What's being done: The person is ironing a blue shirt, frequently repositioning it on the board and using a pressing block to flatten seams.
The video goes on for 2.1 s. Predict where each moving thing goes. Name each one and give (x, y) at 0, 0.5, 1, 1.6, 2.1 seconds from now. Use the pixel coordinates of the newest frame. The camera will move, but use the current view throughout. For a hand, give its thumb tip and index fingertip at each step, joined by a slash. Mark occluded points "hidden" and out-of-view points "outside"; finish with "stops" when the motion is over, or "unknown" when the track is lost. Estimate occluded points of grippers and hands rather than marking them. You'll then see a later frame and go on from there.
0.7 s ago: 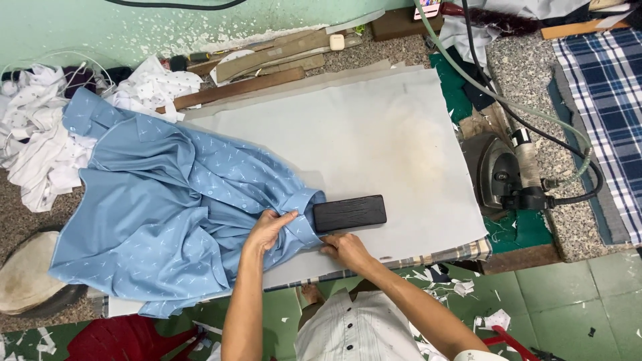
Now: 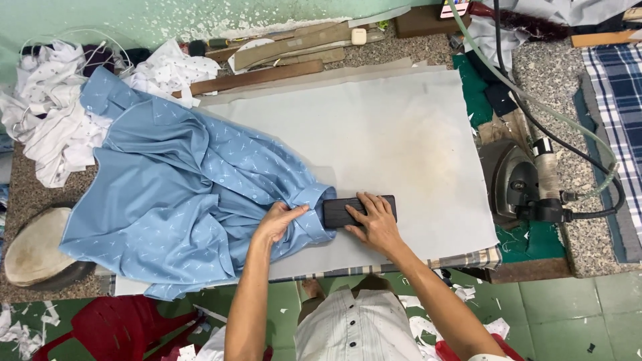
dark rectangular pressing block: (359, 211) (394, 201) (398, 198) stops
right hand: (346, 226)/(347, 207) (379, 212)/(381, 191) (348, 226)/(331, 215) (333, 237)/(326, 228) (330, 230)/(328, 230)

